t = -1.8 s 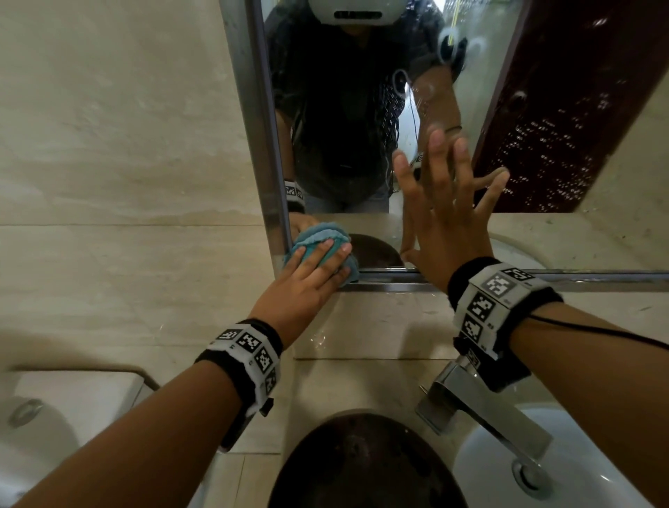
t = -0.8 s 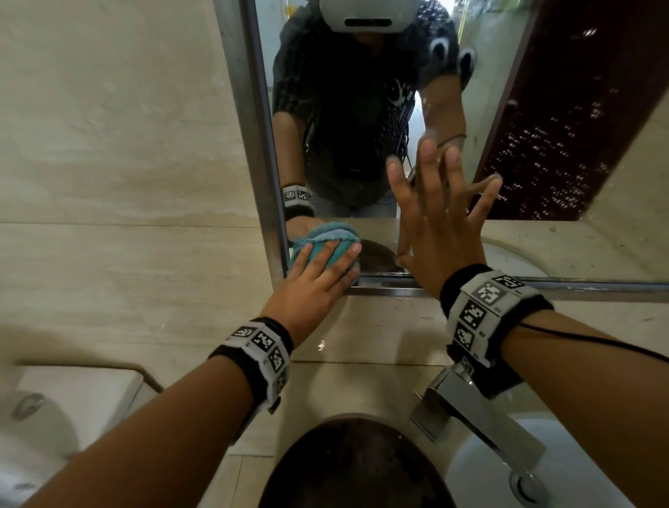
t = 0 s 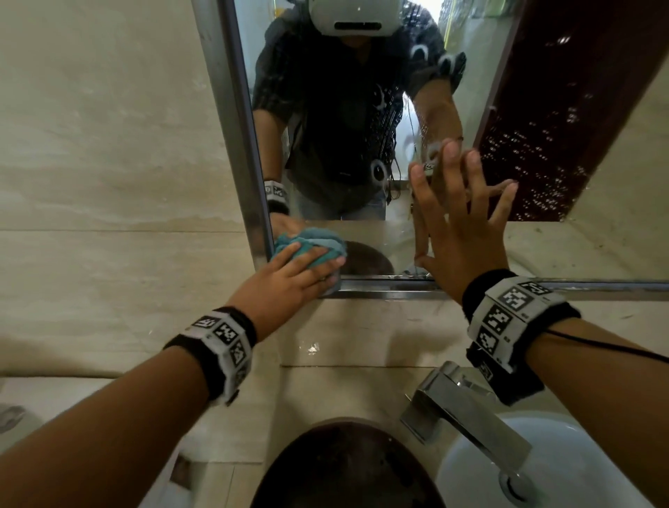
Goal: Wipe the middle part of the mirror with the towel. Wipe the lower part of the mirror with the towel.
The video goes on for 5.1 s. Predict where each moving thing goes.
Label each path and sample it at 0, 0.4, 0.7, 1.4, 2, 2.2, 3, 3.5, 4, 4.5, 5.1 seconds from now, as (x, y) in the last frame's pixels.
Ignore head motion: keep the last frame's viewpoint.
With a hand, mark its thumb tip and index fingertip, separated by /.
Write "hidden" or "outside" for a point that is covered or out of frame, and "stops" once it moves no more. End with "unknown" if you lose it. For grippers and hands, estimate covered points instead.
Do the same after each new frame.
blue-teal towel: (311, 255) (345, 150) (333, 255) (370, 244) (374, 215) (402, 172) (384, 260) (359, 276) (442, 291) (461, 318) (566, 315)
left hand: (276, 304)/(328, 277) (345, 196)/(385, 155) (314, 301)/(361, 269) (366, 284)/(405, 260) (367, 253)/(403, 228) (389, 223)/(437, 186) (375, 298)/(417, 272) (352, 314)/(385, 283) (430, 287)/(448, 234) (422, 356)/(427, 296) (562, 294)/(525, 264)
right hand: (429, 244)/(423, 167) (431, 240)/(426, 167) (433, 246)/(424, 169) (425, 244)/(427, 176) (436, 241)/(436, 171) (443, 237)/(475, 150) (442, 239)/(471, 155) (455, 263)/(456, 190) (456, 315)/(446, 255) (513, 289)/(482, 269) (609, 349)/(551, 252)

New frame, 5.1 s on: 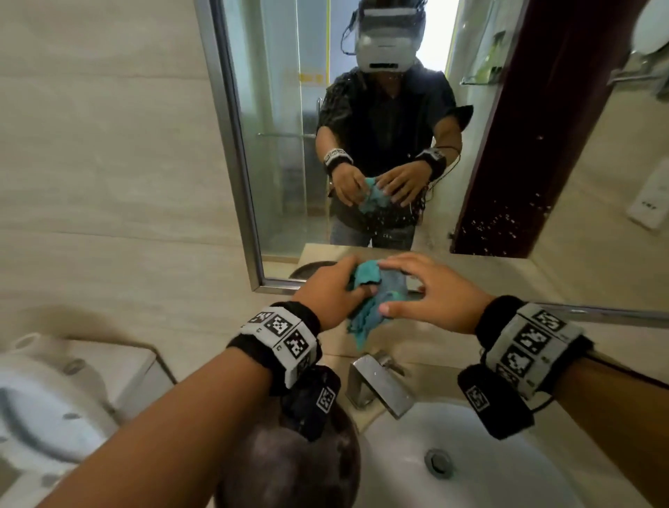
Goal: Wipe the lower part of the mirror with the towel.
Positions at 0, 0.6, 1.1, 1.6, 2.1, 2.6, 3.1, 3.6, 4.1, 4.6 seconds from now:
blue-teal towel: (376, 293) (367, 284) (356, 252) (368, 208) (366, 241) (373, 265) (367, 282) (362, 286) (367, 287) (382, 287)
left hand: (374, 283)/(367, 269) (361, 289)/(360, 264) (345, 250)/(353, 222) (341, 254)/(342, 192) (335, 249)/(341, 194) (336, 251)/(340, 195) (320, 260)/(329, 217) (322, 256)/(329, 219) (324, 264)/(328, 220) (348, 265)/(342, 212)
right hand: (379, 305)/(376, 264) (370, 274)/(372, 256) (359, 258)/(353, 228) (367, 229)/(364, 199) (377, 261)/(362, 238) (385, 288)/(366, 272) (381, 304)/(365, 287) (376, 303)/(364, 287) (383, 312)/(368, 291) (397, 309)/(383, 289)

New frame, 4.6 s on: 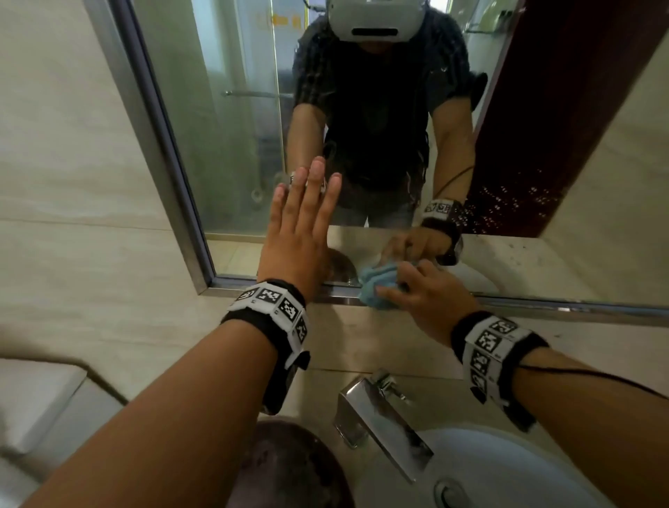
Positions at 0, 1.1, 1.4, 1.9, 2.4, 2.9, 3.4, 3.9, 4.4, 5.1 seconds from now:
blue-teal towel: (385, 286) (402, 162) (388, 242) (413, 194) (471, 100) (471, 105) (442, 204) (430, 274) (430, 288) (396, 287)
left hand: (337, 256)/(328, 175) (329, 246)/(328, 175) (328, 243)/(327, 178) (354, 270)/(342, 169) (380, 214)/(382, 86) (387, 217)/(383, 86) (364, 252)/(383, 176) (366, 248)/(384, 179) (372, 256)/(386, 183) (362, 269)/(378, 206)
right hand: (406, 317)/(387, 289) (409, 175)/(402, 150) (403, 261)/(385, 232) (428, 209)/(412, 177) (484, 139)/(476, 65) (487, 134)/(472, 70) (455, 226)/(439, 191) (434, 294)/(423, 272) (444, 309)/(427, 286) (401, 305)/(393, 284)

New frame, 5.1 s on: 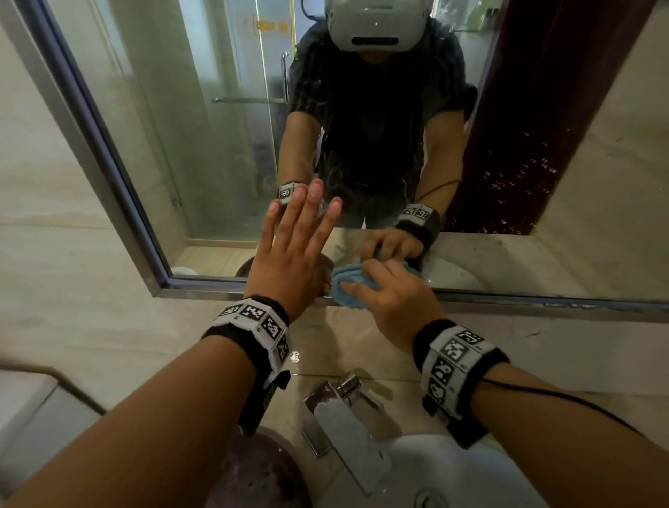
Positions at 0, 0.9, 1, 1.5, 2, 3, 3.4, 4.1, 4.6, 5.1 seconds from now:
blue-teal towel: (358, 285) (406, 287) (389, 281) (439, 288) (435, 276) (466, 224) (440, 286) (435, 276) (505, 292) (475, 281)
left hand: (322, 266)/(328, 198) (325, 276)/(327, 200) (326, 281)/(326, 199) (340, 282)/(331, 202) (386, 268)/(394, 168) (387, 276)/(392, 170) (390, 273)/(394, 169) (377, 262)/(393, 172) (417, 294)/(438, 200) (419, 294)/(435, 200)
right hand: (363, 304)/(354, 281) (422, 307)/(396, 280) (401, 303)/(382, 276) (460, 312)/(436, 283) (445, 286)/(431, 264) (477, 237)/(460, 210) (454, 303)/(435, 278) (440, 291)/(418, 263) (522, 314)/(501, 288) (488, 296)/(470, 269)

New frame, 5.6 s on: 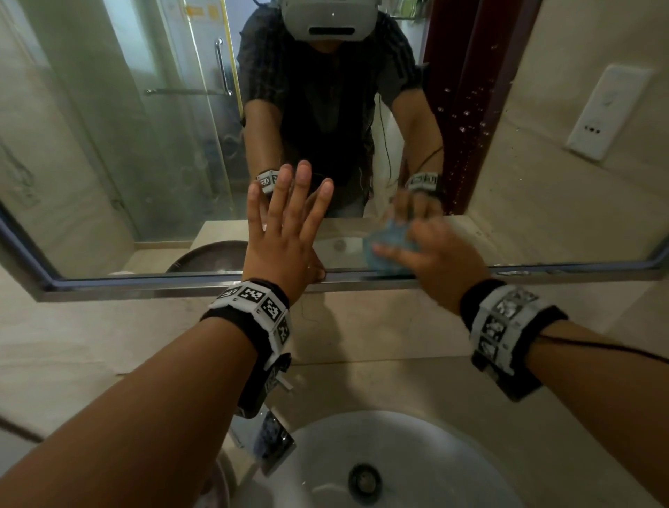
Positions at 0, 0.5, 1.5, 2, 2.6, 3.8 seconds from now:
blue-teal towel: (391, 249) (397, 250) (370, 266) (367, 265) (401, 272) (449, 364)
left hand: (323, 276)/(318, 179) (324, 276)/(318, 182) (329, 270)/(319, 184) (325, 273)/(318, 184) (305, 264)/(320, 185) (377, 294)/(374, 306)
right hand: (401, 262)/(381, 235) (407, 266)/(385, 237) (389, 294)/(362, 259) (379, 274)/(360, 252) (419, 290)/(399, 267) (579, 290)/(553, 294)

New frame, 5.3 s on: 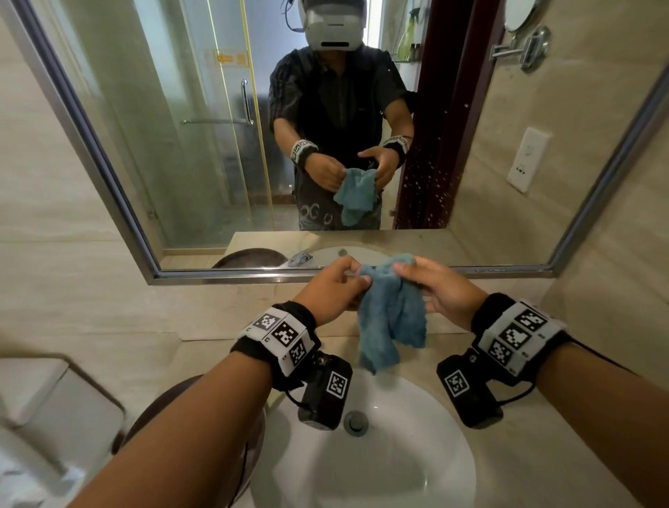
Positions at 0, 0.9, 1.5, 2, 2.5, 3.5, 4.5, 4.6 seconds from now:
blue-teal towel: (390, 309) (371, 309) (379, 299) (382, 288) (394, 266) (376, 232) (386, 223) (389, 195)
left hand: (368, 276)/(364, 279) (354, 279)/(346, 284) (373, 285)/(364, 273) (390, 312)/(370, 244) (397, 275)/(382, 242) (347, 244)/(341, 182) (350, 250)/(339, 183) (350, 252)/(340, 183)
right hand: (390, 270)/(383, 268) (385, 293)/(388, 299) (388, 296)/(389, 287) (384, 278)/(388, 262) (397, 264)/(397, 250) (382, 257)/(364, 235) (389, 241)/(379, 222) (392, 213)/(383, 188)

